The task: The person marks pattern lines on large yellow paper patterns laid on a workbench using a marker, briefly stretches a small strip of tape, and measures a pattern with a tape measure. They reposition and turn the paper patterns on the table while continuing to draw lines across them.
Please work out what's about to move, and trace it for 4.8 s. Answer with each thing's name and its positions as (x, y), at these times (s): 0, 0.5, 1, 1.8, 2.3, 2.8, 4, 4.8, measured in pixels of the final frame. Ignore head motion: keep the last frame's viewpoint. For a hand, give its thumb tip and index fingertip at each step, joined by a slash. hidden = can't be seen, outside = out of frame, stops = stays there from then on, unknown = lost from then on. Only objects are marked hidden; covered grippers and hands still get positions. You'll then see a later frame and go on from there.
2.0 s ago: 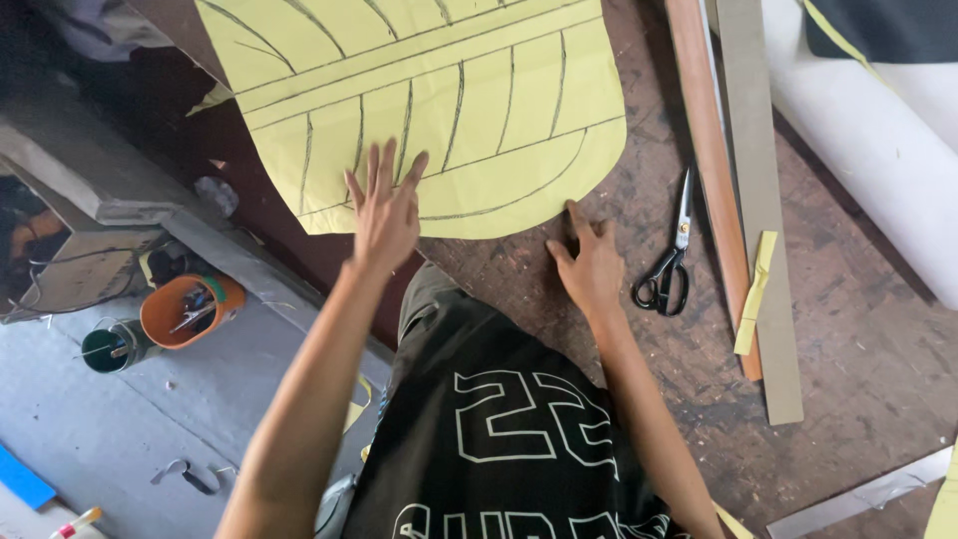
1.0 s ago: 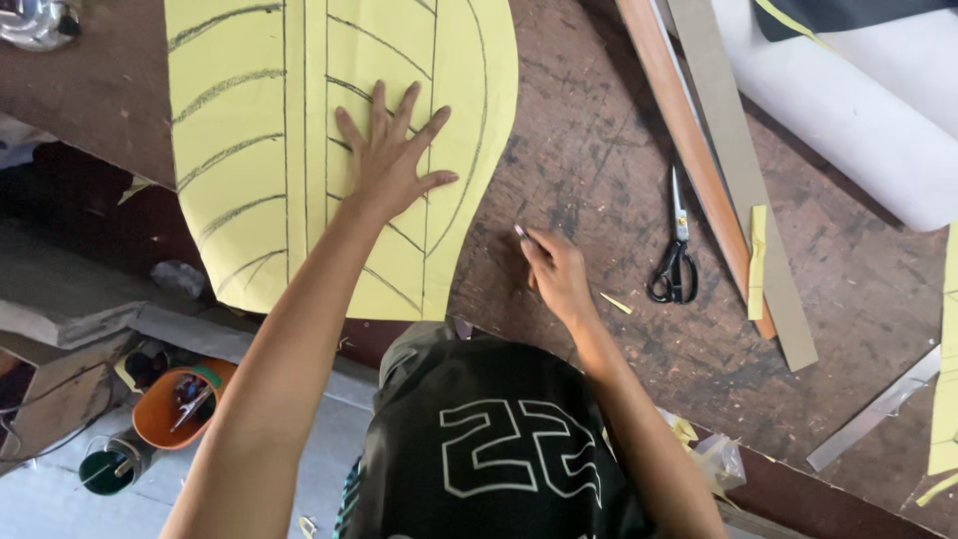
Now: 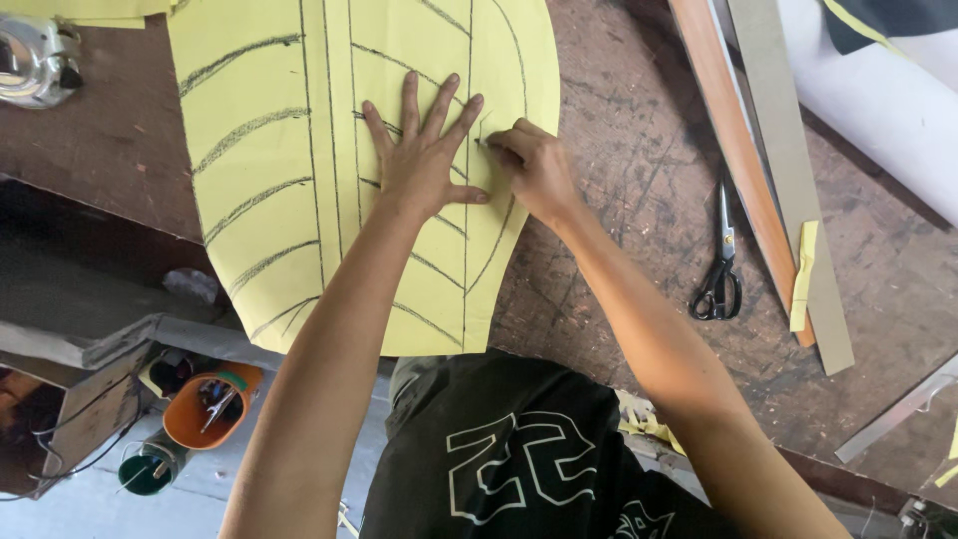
yellow paper pattern with bold rib lines and one curved side: (367, 150) (364, 148) (360, 137) (366, 131) (364, 135) (378, 156) (418, 134) (430, 129)
small marker: (484, 142) (497, 201) (558, 119) (542, 36) (547, 98) (558, 242) (537, 222) hidden
left hand: (480, 209)/(476, 101) (482, 207)/(476, 98) (516, 173)/(511, 83) (516, 176)/(512, 83) (516, 173)/(510, 80) (471, 266)/(437, 208) (330, 406)/(302, 389) (368, 235)/(389, 172)
right hand: (508, 146)/(498, 132) (510, 210)/(504, 200) (565, 131)/(563, 115) (550, 40)/(541, 22) (558, 109)/(549, 97) (559, 254)/(557, 233) (509, 215)/(529, 180) (468, 307)/(533, 315)

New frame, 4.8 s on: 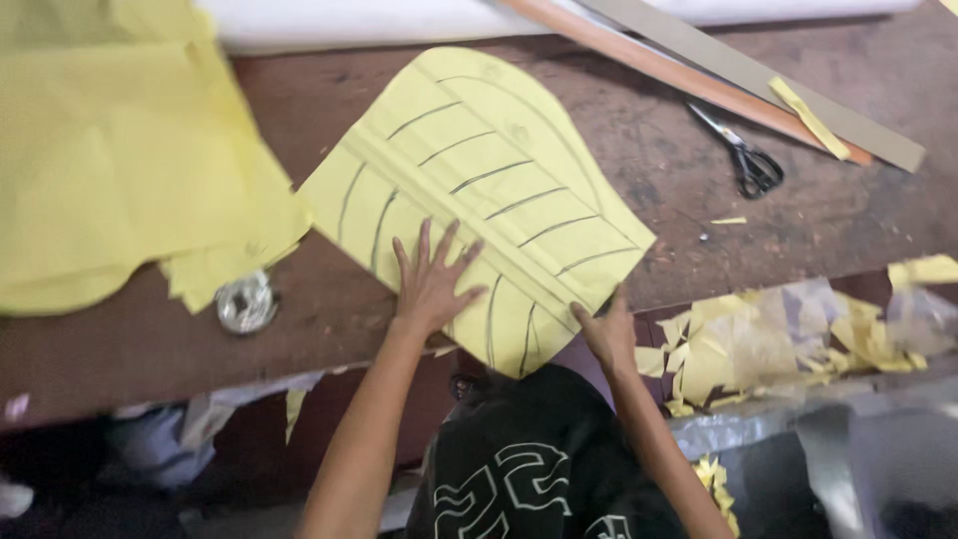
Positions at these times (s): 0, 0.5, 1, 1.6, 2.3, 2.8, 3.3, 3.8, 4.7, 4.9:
left hand: (479, 288)/(468, 240) (535, 276)/(521, 234) (422, 286)/(410, 234) (418, 294)/(401, 241) (341, 274)/(327, 246) (461, 279)/(435, 242) (358, 244)/(321, 236) (359, 238)/(335, 231) (472, 245)/(456, 200) (486, 252)/(465, 209)
right hand: (576, 306)/(627, 285) (539, 279)/(578, 240) (571, 285)/(620, 272) (580, 259)/(612, 236) (617, 202)/(619, 191) (578, 220)/(592, 178) (621, 201)/(652, 186) (639, 192)/(649, 190) (597, 197)/(615, 163) (534, 247)/(540, 208)

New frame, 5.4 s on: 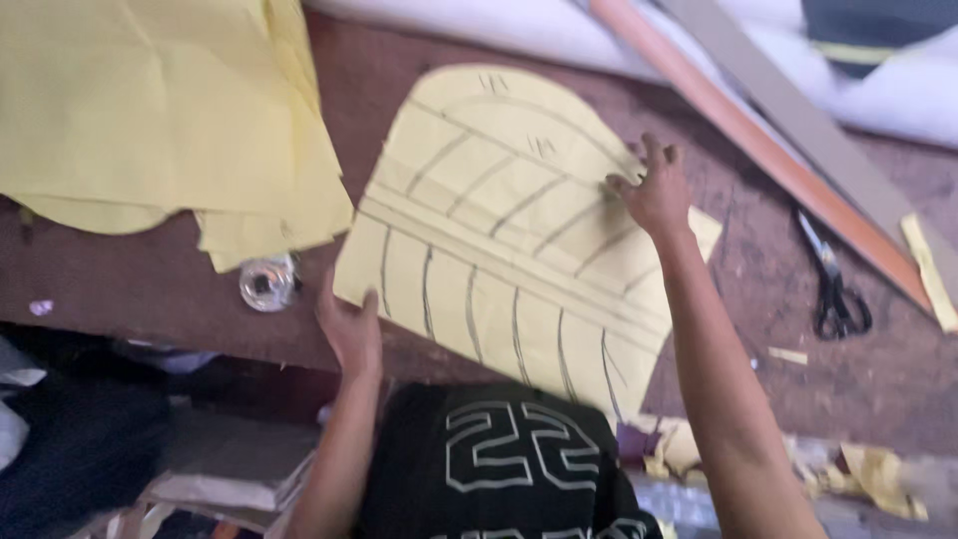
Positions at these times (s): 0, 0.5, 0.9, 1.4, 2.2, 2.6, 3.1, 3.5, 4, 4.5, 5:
yellow paper pattern with bold rib lines and one curved side: (516, 240) (535, 230) (449, 148) (236, 141) (69, 110) (69, 109) outside outside outside outside outside
small marker: hidden hidden (654, 100) hidden hidden hidden (182, 148) hidden hidden hidden outside
left hand: (375, 289)/(333, 269) (426, 292)/(425, 293) (274, 214)/(270, 205) outside outside outside outside outside outside outside outside
right hand: (612, 183)/(647, 142) (592, 146)/(606, 127) (617, 115)/(621, 88) (405, 109)/(416, 83) (217, 59)/(227, 40) (193, 63)/(203, 40) (154, 152)/(156, 116) (53, 144)/(98, 149) (59, 176)/(70, 163) (113, 1)/outside (389, 183)/(406, 171)

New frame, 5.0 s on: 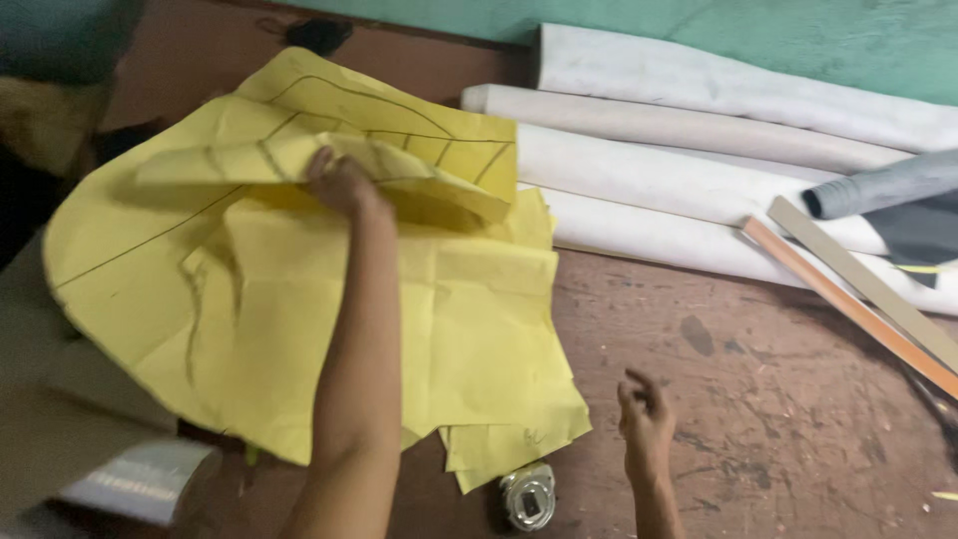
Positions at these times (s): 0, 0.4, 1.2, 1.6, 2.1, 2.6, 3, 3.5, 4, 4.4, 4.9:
yellow paper pattern with bold rib lines and one curved side: (352, 142) (386, 85) (605, 101) (661, 118) (770, 220) (904, 440) outside outside outside outside outside
small marker: (498, 79) hidden hidden hidden hidden (764, 432) (947, 487) hidden hidden hidden hidden
left hand: (328, 155)/(320, 141) (372, 47)/(353, 24) (557, 195)/(544, 174) (613, 189)/(586, 163) (626, 231)/(616, 176) (791, 359)/(812, 310) (891, 416)/(902, 378) outside outside outside outside
right hand: (621, 386)/(626, 372) (639, 419)/(645, 410) (631, 419)/(642, 410) (621, 427)/(634, 416) (611, 426)/(626, 412) (791, 407)/(748, 393) outside/(935, 441) outside outside outside outside

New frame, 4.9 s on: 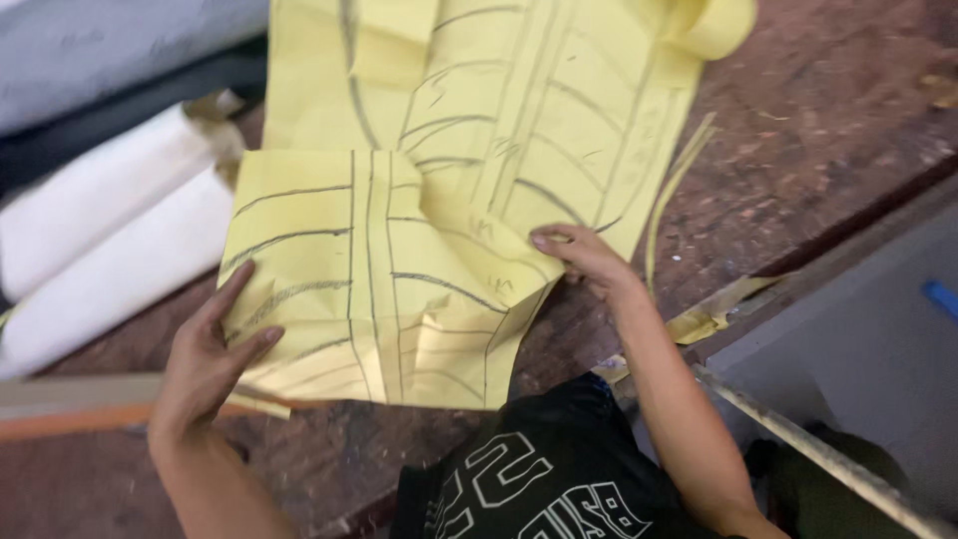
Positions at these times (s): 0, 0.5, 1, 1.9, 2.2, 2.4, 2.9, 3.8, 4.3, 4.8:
yellow paper pattern with bold rib lines and one curved side: (389, 284) (440, 165) (473, 134) (488, 195) stops
yellow paper pattern with curled flaps: (494, 97) (494, 97) (494, 97) (648, 159) (661, 170) (658, 159) stops
left hand: (280, 333)/(250, 267) (309, 195)/(251, 112) (370, 110)/(329, 19) (307, 153)/(273, 139) (342, 239)/(310, 217) (326, 260)/(276, 240) (426, 440)/(417, 421) (401, 516)/(396, 503) outside outside
right hand: (540, 238)/(534, 239) (637, 137)/(677, 80) (631, 73)/(671, 35) (637, 192)/(677, 166) (670, 181)/(711, 156) (608, 200)/(630, 173) (413, 403)/(413, 393) (308, 511)/(329, 497) outside outside

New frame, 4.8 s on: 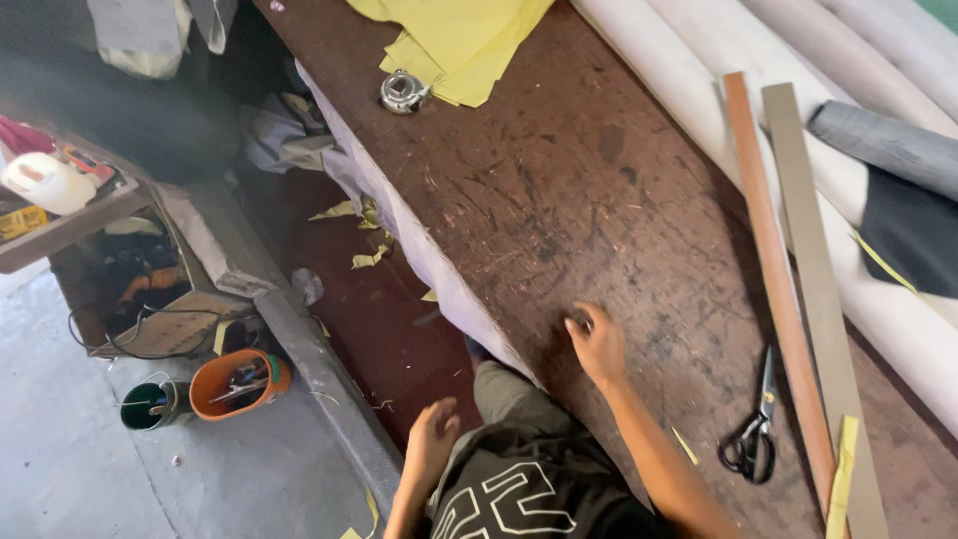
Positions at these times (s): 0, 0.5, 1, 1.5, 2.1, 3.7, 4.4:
large rounded yellow paper pattern with sketched lines: (457, 27) outside outside outside (573, 110) (585, 195) (587, 189)
left hand: (454, 421)/(451, 403) (375, 284)/(380, 269) (356, 119)/(361, 104) (448, 38)/outside (475, 224)/(523, 194) (503, 243)/(527, 208) (630, 260)/(662, 262)
right hand: (568, 318)/(578, 303) (442, 89)/(468, 47) (502, 0)/(500, 6) (693, 204)/(678, 199) (781, 346)/(781, 343) (592, 363)/(628, 371) (617, 293)/(628, 289)

